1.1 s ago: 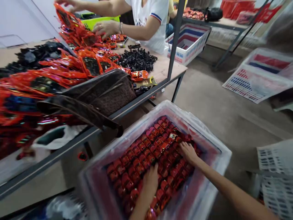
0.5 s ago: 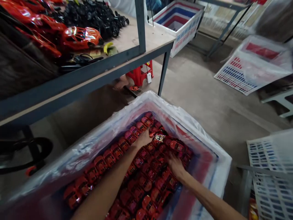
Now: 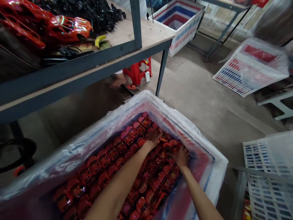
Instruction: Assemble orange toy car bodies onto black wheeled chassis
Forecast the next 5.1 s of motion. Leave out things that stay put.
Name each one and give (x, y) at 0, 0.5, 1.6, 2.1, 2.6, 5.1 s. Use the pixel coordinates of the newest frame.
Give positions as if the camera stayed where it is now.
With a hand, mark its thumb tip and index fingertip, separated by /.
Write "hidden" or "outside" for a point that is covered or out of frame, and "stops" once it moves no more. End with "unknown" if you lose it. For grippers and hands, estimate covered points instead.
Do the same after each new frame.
bunch of orange toy car bodies: (168, 145) (166, 147) (156, 160) hidden hidden hidden
left hand: (156, 140)/(163, 132) (154, 142)/(160, 135) (157, 168)/(151, 153) unknown
right hand: (170, 151)/(181, 141) (167, 154)/(179, 144) (161, 169)/(156, 149) unknown

